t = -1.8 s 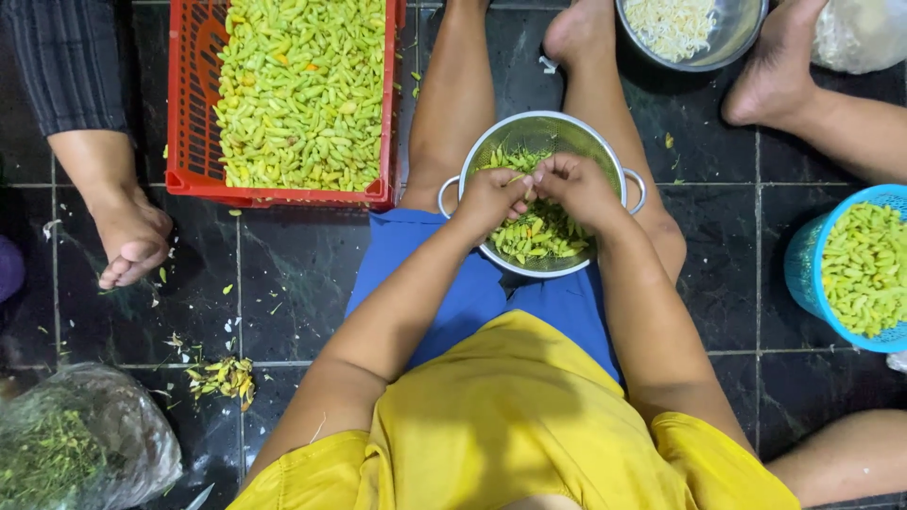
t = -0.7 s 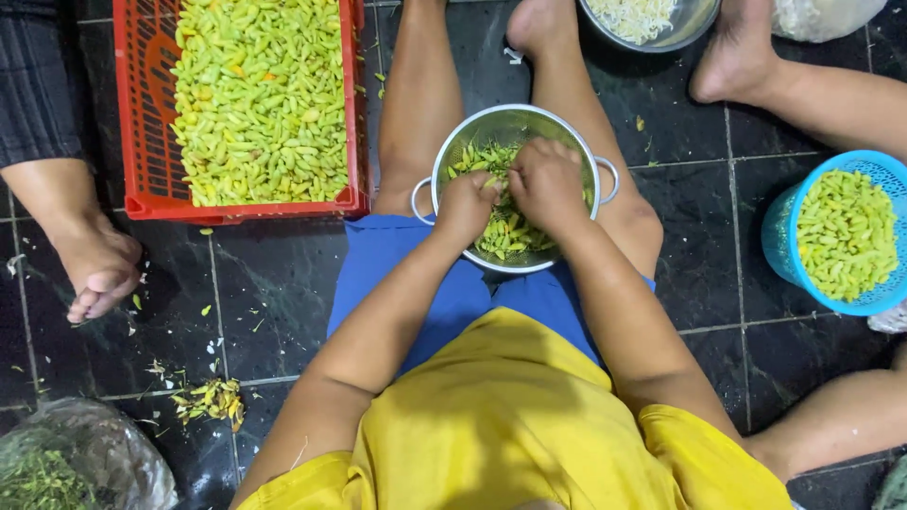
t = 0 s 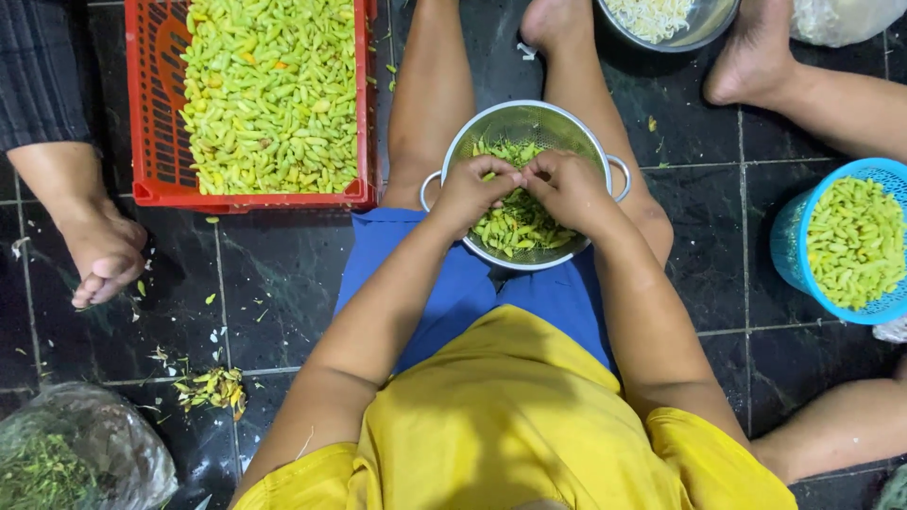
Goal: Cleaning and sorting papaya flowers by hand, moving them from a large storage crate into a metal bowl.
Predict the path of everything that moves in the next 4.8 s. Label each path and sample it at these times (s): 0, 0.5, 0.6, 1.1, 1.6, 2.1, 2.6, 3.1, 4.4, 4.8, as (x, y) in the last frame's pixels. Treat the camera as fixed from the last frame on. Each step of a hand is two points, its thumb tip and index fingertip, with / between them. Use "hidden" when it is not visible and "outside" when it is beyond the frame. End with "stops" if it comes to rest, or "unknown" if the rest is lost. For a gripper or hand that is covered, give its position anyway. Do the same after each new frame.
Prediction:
left hand: (516, 182)/(514, 175) (480, 151)/(492, 144) (477, 145)/(490, 148) (519, 175)/(512, 165) (503, 166)/(504, 165) (503, 163)/(500, 163) (495, 159)/(497, 158) (534, 200)/(523, 186) (527, 180)/(515, 172) (501, 161)/(505, 160)
right hand: (526, 181)/(532, 181) (496, 232)/(515, 224) (494, 223)/(510, 217) (522, 183)/(514, 175) (532, 166)/(530, 162) (517, 179)/(516, 180) (533, 201)/(531, 193) (538, 152)/(545, 142) (524, 182)/(525, 180) (534, 164)/(532, 167)

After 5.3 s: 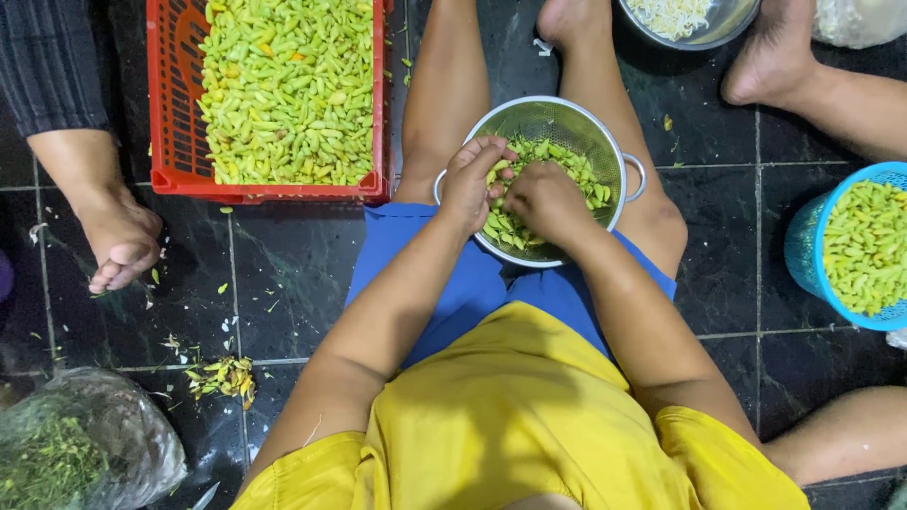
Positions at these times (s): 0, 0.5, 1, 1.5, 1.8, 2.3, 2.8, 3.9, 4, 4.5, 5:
handful of green papaya flower buds: (496, 171) (496, 179) (497, 181) (513, 179) (510, 174) (349, 107) hidden hidden hidden hidden hidden
handful of green papaya flower buds: hidden hidden hidden hidden hidden hidden (515, 172) (504, 171) (501, 167) (497, 167) (506, 180)
left hand: (499, 146)/(501, 143) (507, 146)/(511, 151) (508, 154)/(509, 151) (531, 189)/(528, 179) (530, 176)/(535, 162) (365, 103)/(358, 83) (534, 191)/(521, 169) (526, 178)/(528, 165) (524, 172)/(527, 159) (529, 169)/(517, 160) (513, 159)/(518, 160)
right hand: (509, 205)/(514, 201) (535, 175)/(528, 171) (532, 191)/(536, 188) (545, 175)/(542, 177) (550, 166)/(547, 169) (508, 194)/(502, 184) (528, 160)/(529, 155) (539, 168)/(536, 171) (536, 167)/(537, 171) (526, 178)/(526, 168) (538, 172)/(531, 174)

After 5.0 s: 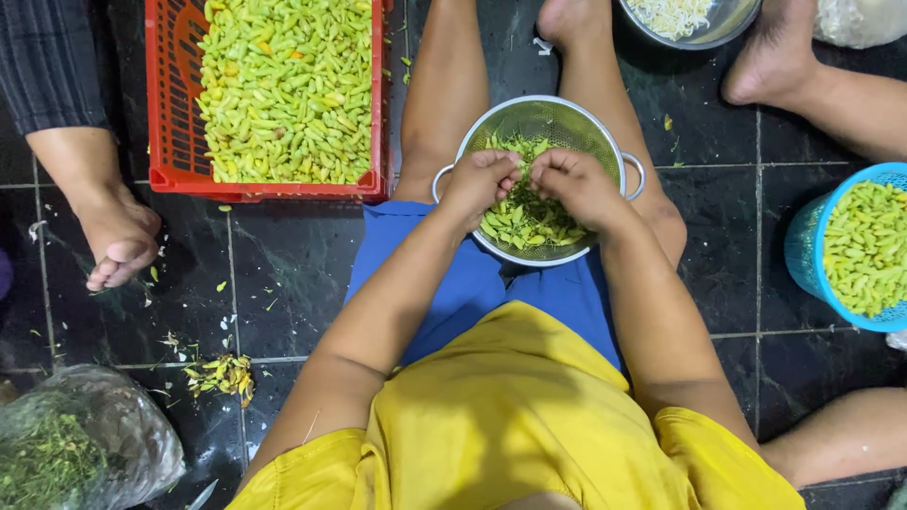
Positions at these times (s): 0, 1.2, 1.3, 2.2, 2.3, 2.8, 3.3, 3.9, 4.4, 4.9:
left hand: (513, 160)/(518, 160) (534, 187)/(533, 180) (528, 185)/(529, 178) (527, 170)/(526, 162) (527, 170)/(526, 166) (503, 147)/(506, 143) (536, 184)/(531, 173) (533, 172)/(529, 169) (498, 147)/(503, 147) (537, 181)/(532, 174)
right hand: (538, 173)/(531, 175) (535, 174)/(538, 173) (548, 169)/(545, 169) (542, 184)/(543, 180) (543, 182)/(541, 178) (511, 218)/(516, 200) (543, 174)/(540, 170) (533, 186)/(546, 194) (508, 225)/(514, 221) (545, 178)/(546, 174)

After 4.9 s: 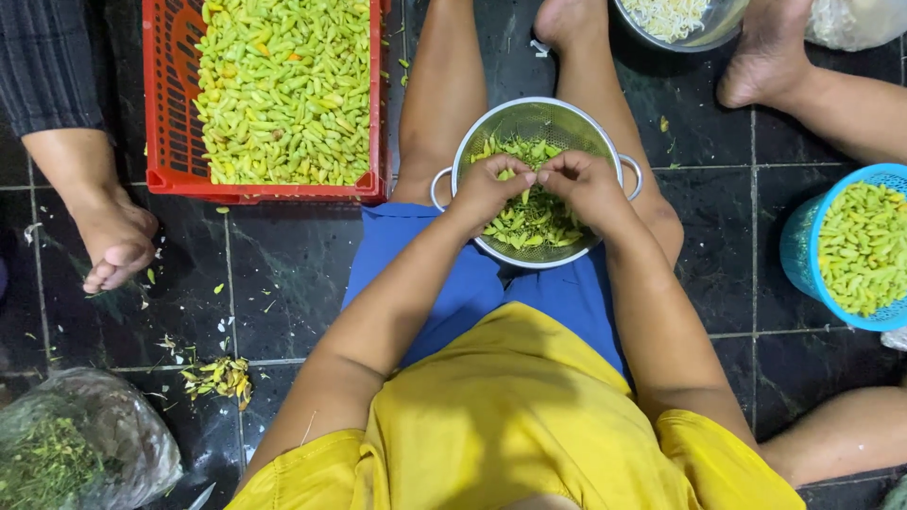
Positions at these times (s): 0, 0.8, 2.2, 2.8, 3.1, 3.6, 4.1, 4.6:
handful of green papaya flower buds: (506, 174) (494, 176) (504, 173) (485, 179) (334, 105) hidden hidden hidden
handful of green papaya flower buds: hidden hidden hidden hidden hidden hidden (542, 194) (471, 151)
left hand: (532, 181)/(528, 175) (502, 153)/(510, 142) (530, 174)/(531, 173) (521, 176)/(521, 171) (354, 86)/(353, 77) (378, 98)/(340, 65) (545, 206)/(550, 194) (476, 158)/(476, 138)
right hand: (541, 178)/(541, 174) (509, 223)/(516, 222) (547, 198)/(543, 203) (528, 226)/(529, 229) (561, 175)/(557, 167) (550, 199)/(547, 198) (558, 167)/(553, 170) (528, 181)/(522, 170)

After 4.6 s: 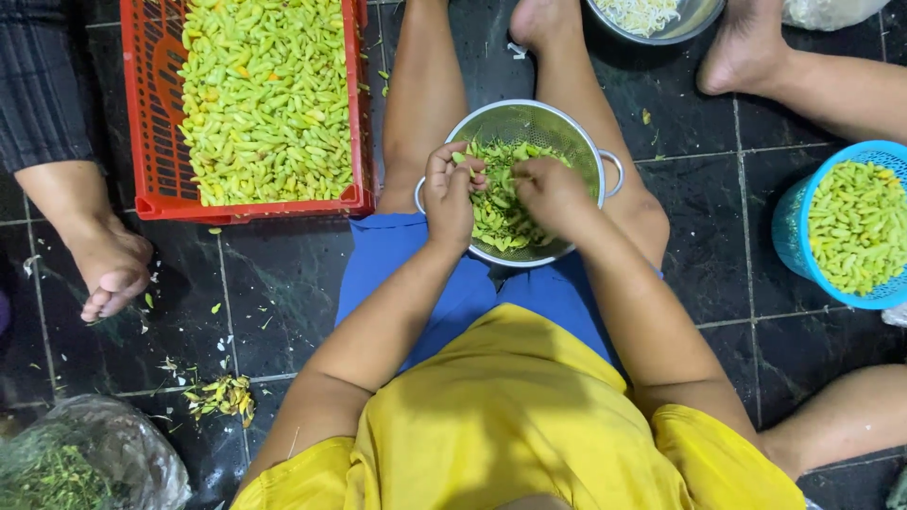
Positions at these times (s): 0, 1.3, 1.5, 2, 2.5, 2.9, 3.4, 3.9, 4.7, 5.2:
handful of green papaya flower buds: (459, 159) (477, 155) (495, 164) (477, 143) (482, 155) stops
left hand: (465, 166)/(463, 146) (506, 152)/(497, 138) (523, 169)/(514, 157) (484, 145)/(486, 123) (503, 151)/(500, 147) (469, 132)/(467, 126) (497, 148)/(492, 143) (482, 139)/(479, 131) (503, 147)/(498, 142) (517, 152)/(504, 141)
right hand: (519, 185)/(514, 174) (523, 148)/(525, 148) (522, 155)/(522, 149) (516, 180)/(520, 172) (513, 162)/(511, 154) (494, 168)/(494, 162) (510, 148)/(516, 149) (510, 174)/(508, 164) (514, 164)/(516, 160) (528, 146)/(523, 146)

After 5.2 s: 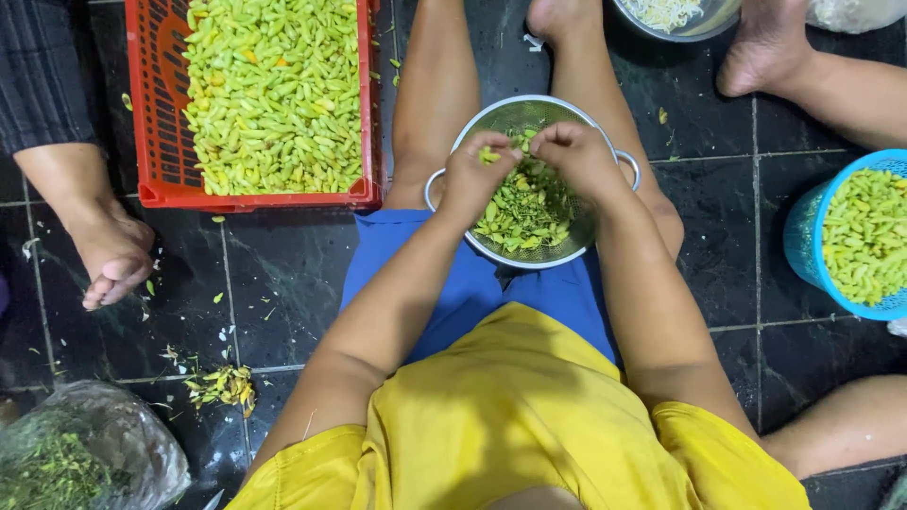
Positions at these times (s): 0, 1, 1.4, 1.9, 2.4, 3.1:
handful of green papaya flower buds: (489, 156) (496, 166) (505, 172) (492, 168) (508, 171) (500, 162)
left hand: (526, 153)/(512, 141) (502, 153)/(516, 139) (521, 155)/(522, 152) (497, 131)/(506, 141) (535, 179)/(527, 169) (515, 157)/(520, 144)
right hand: (537, 147)/(533, 147) (545, 176)/(548, 169) (535, 155)/(531, 149) (554, 181)/(563, 176) (539, 159)/(537, 161) (540, 174)/(540, 168)

